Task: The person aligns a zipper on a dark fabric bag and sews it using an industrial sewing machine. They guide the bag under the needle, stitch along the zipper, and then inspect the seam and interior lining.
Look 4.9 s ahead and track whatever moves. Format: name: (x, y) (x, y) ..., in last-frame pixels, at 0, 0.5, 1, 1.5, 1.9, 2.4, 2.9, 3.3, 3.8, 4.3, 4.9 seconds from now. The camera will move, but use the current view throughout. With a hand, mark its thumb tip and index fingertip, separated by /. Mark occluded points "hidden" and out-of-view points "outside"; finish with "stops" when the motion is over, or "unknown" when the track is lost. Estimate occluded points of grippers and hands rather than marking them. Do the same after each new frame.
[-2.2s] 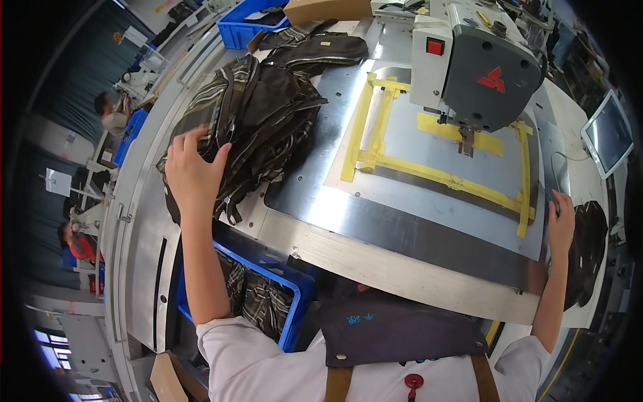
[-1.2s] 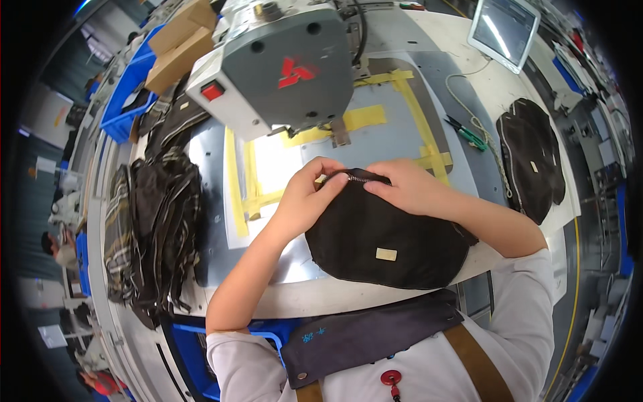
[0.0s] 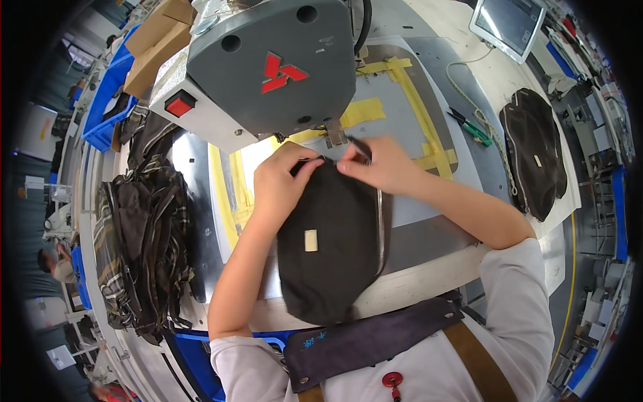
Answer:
left hand: (317, 165)/(315, 158) (330, 184)/(324, 176) (331, 191)/(324, 181) (326, 190)/(326, 178) (328, 185)/(327, 181) (332, 179)/(329, 170) (322, 180)/(324, 174) (322, 181)/(323, 171) (318, 177)/(318, 168) (324, 180)/(326, 171) (331, 180)/(326, 173)
right hand: (341, 166)/(348, 166) (343, 180)/(339, 174) (342, 182)/(339, 182) (345, 189)/(347, 182) (348, 180)/(346, 175) (339, 161)/(340, 163) (341, 173)/(341, 168) (342, 169)/(343, 167) (344, 171)/(342, 160) (341, 167)/(345, 167) (342, 168)/(345, 170)

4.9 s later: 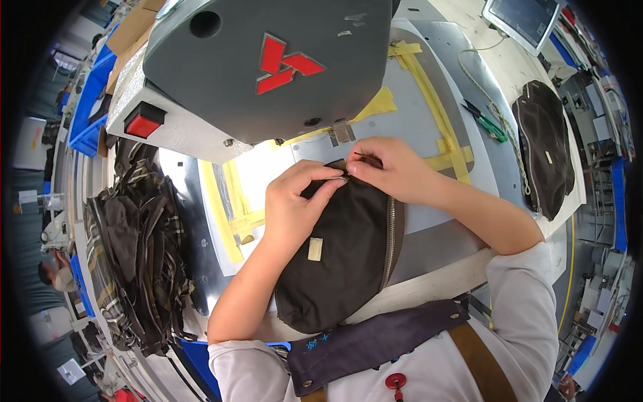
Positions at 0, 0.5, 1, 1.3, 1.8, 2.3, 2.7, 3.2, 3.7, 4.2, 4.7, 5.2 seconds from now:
right hand: (350, 169)/(353, 169) (355, 159)/(353, 156) (347, 169)/(348, 162) (350, 173)/(348, 166) (348, 174)/(347, 169) (349, 172)/(351, 172) (349, 175)/(348, 170) (345, 175)/(347, 169) (349, 173)/(351, 168) (350, 174)/(352, 172) (349, 173)/(352, 167) (351, 177)/(357, 172)

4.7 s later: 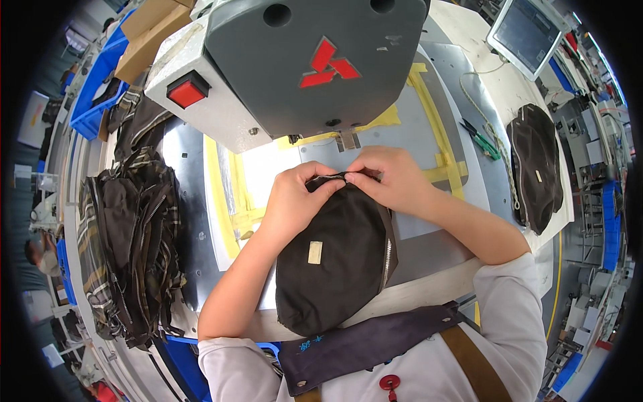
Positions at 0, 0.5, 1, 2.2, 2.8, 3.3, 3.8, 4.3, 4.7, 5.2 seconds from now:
dark zippered fabric bag with gold label: (335, 254) (335, 253) (338, 255) (339, 250) (355, 243) (360, 239) (366, 233) (360, 231) (357, 232) (368, 228)
left hand: (337, 183)/(332, 178) (334, 178)/(329, 177) (336, 180)/(332, 175) (336, 170)/(330, 169) (336, 162)/(325, 159) (335, 158)/(324, 156) (339, 154)/(325, 151) (339, 148)/(328, 138) (337, 148)/(329, 136) (337, 145)/(331, 134)
right hand: (352, 178)/(355, 173) (354, 182)/(359, 179) (350, 179)/(352, 175) (355, 175)/(361, 168) (358, 156)/(364, 151) (360, 148)/(362, 143) (361, 144)/(357, 138) (365, 145)/(360, 144) (367, 153)/(368, 142) (365, 140)/(365, 132)

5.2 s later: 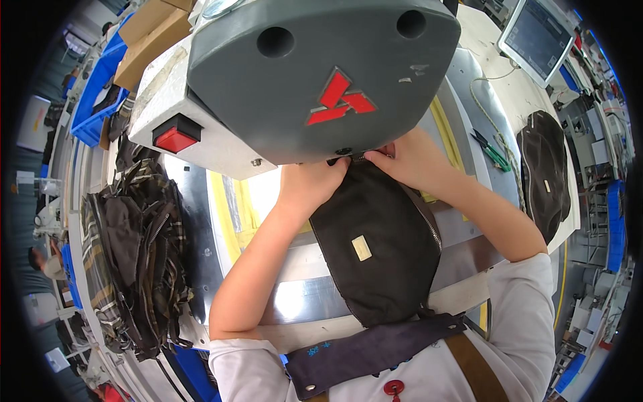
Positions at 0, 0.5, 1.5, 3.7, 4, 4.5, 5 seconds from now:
left hand: (345, 158)/(338, 147) (343, 158)/(340, 145) (353, 194)/(349, 169) (348, 193)/(348, 170) (348, 192)/(347, 168) (347, 192)/(348, 166) (341, 186)/(347, 166)
right hand: (373, 154)/(374, 145) (375, 161)/(364, 158) (371, 167)/(360, 158) (371, 150)/(372, 142) (371, 155)/(372, 143) (369, 155)/(370, 144) (371, 148)/(370, 139)

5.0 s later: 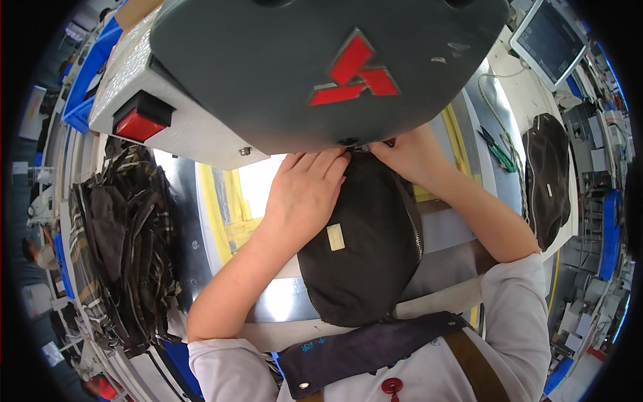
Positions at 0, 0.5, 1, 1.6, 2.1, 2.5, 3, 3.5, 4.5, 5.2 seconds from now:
left hand: (338, 178)/(346, 157) (337, 179)/(347, 157) (337, 177)/(346, 157) (328, 175)/(342, 157) (329, 174)/(345, 155) (331, 174)/(346, 155) (330, 174)/(346, 154) (331, 176)/(347, 154) (326, 178)/(339, 156) (326, 171)/(337, 150)
right hand: (372, 138)/(371, 128) (370, 141)/(371, 131) (373, 147)/(372, 134) (376, 148)/(370, 148) (371, 149)/(365, 146) (376, 154)/(369, 149) (374, 151)/(363, 149) (384, 169)/(367, 151) (382, 173)/(365, 152) (381, 164)/(363, 143)

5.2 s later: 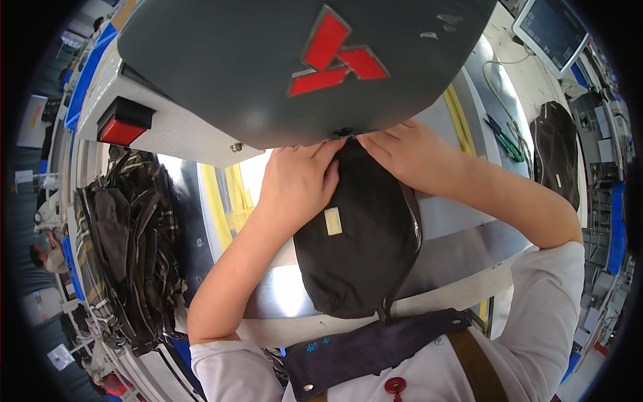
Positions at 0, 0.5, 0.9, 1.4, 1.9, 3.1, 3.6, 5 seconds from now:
dark zippered fabric bag with gold label: (358, 229) (358, 227) (362, 231) (364, 235) (363, 234) (338, 239) (348, 288) (354, 297)
green thread snips: (504, 140) (504, 140) (504, 140) (504, 140) (504, 140) (504, 140) (492, 129) (491, 135)
left hand: (329, 163)/(340, 141) (330, 160)/(339, 139) (336, 166)/(345, 143) (339, 169)/(346, 149) (338, 166)/(344, 145) (325, 155)/(313, 147) (352, 233)/(354, 217) (359, 241)/(346, 262)
right hand: (386, 155)/(367, 134) (385, 154)/(367, 132) (390, 160)/(370, 137) (391, 165)/(373, 141) (391, 163)/(372, 140) (371, 173)/(355, 156) (494, 145)/(495, 129) (431, 220)/(424, 188)

